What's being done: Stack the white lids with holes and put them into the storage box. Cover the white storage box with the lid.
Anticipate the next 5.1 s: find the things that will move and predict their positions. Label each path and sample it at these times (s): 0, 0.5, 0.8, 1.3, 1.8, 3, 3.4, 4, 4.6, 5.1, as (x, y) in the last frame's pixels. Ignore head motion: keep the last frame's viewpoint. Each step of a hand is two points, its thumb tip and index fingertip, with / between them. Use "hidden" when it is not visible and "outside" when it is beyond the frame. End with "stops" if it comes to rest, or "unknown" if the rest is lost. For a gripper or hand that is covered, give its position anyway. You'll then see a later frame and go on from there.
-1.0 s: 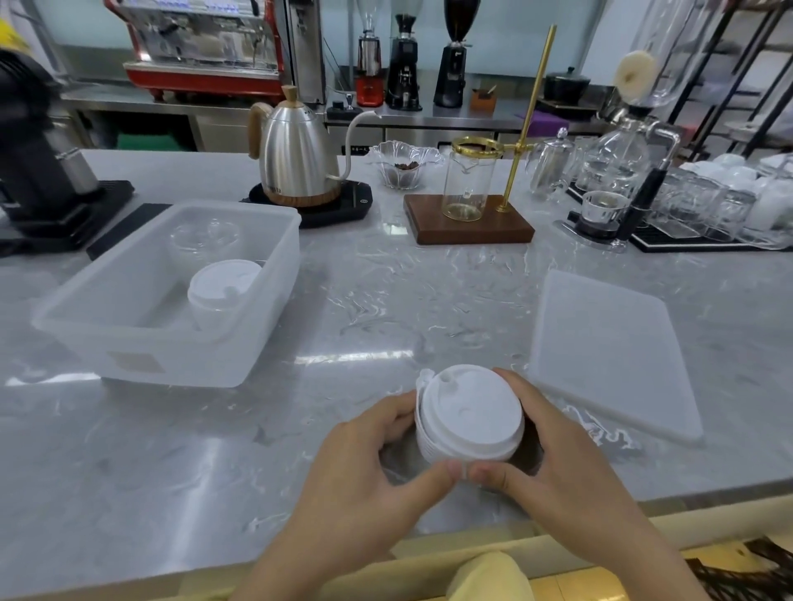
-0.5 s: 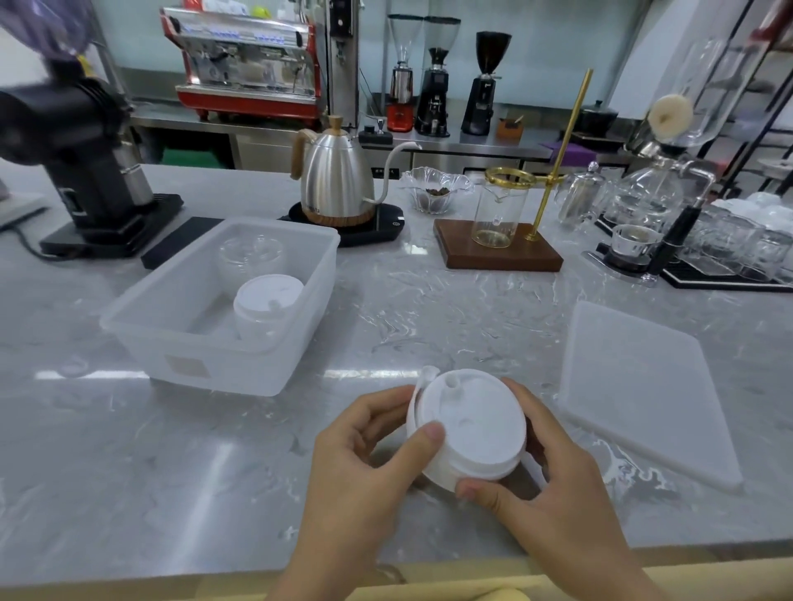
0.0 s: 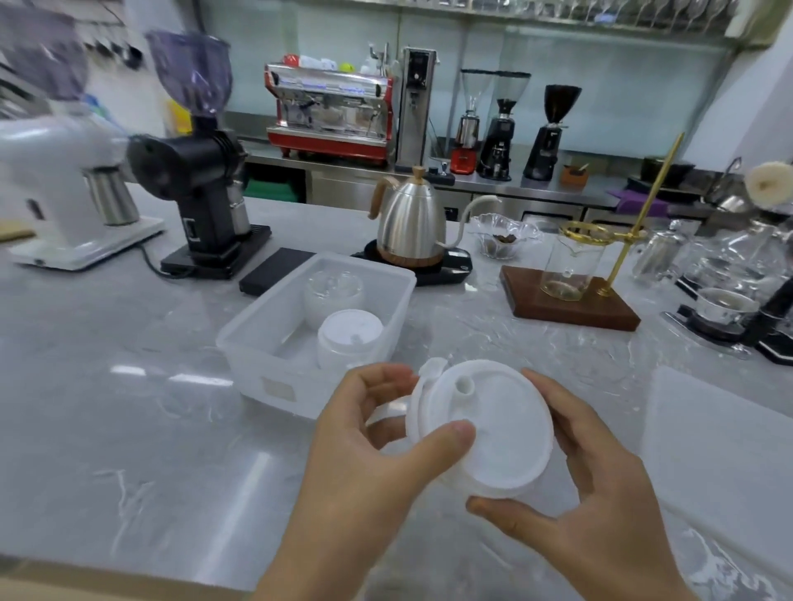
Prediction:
stack of white cup lids with holes: (481, 430) (303, 272) (281, 289) (291, 327) (290, 345) (287, 358) (284, 355) stops
left hand: (472, 453)/(424, 380) (299, 259)/(271, 231) (285, 268)/(252, 247) (296, 299)/(295, 292) (299, 333)/(307, 310) (288, 345)/(288, 327) (283, 341)/(288, 313) (277, 332)/(289, 306) (301, 286)/(311, 289) (545, 314)/(531, 320)
right hand: (476, 527)/(520, 370) (325, 341)/(336, 241) (325, 329)/(323, 304) (325, 345)/(331, 327) (331, 342)/(334, 327) (330, 344)/(331, 323) (325, 342)/(327, 322) (331, 341)/(331, 324) (346, 302)/(349, 306) (583, 333)/(588, 337)

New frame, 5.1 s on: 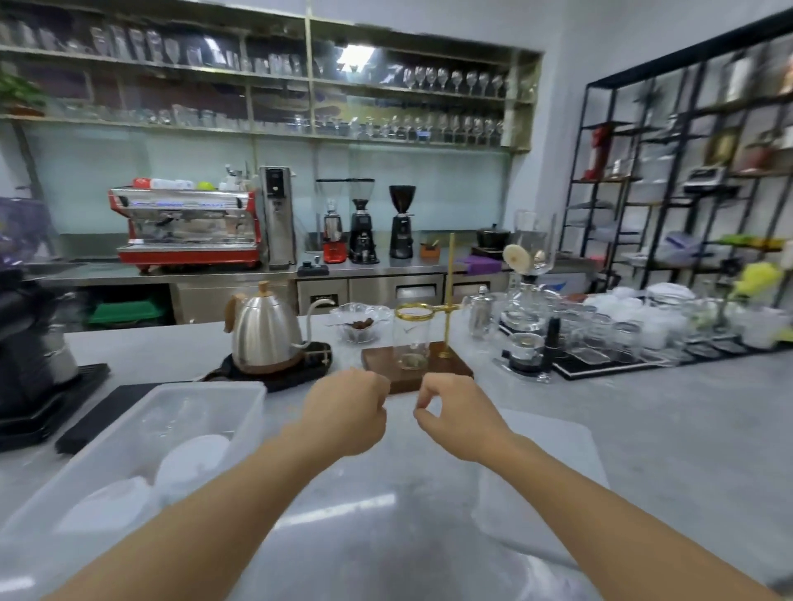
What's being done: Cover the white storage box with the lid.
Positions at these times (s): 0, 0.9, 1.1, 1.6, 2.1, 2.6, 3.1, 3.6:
flat translucent white box lid: (545, 477) (549, 483) (529, 447) (346, 357) (164, 431) (187, 442) (234, 425) (232, 427)
translucent white storage box: (136, 483) (136, 483) (136, 483) (136, 483) (136, 483) (174, 497) (226, 472) (222, 474)
left hand: (384, 399)/(371, 408) (517, 467)/(502, 486) (488, 442)/(485, 449) (282, 355)/(292, 340) (72, 434)/(96, 423) (107, 442)/(124, 440) (166, 428)/(185, 419) (171, 426)/(173, 434)
right hand: (417, 407)/(420, 410) (578, 475)/(602, 482) (568, 450)/(576, 444) (385, 359)/(389, 325) (190, 431)/(240, 368) (233, 437)/(251, 418) (283, 412)/(279, 424) (272, 409)/(278, 416)

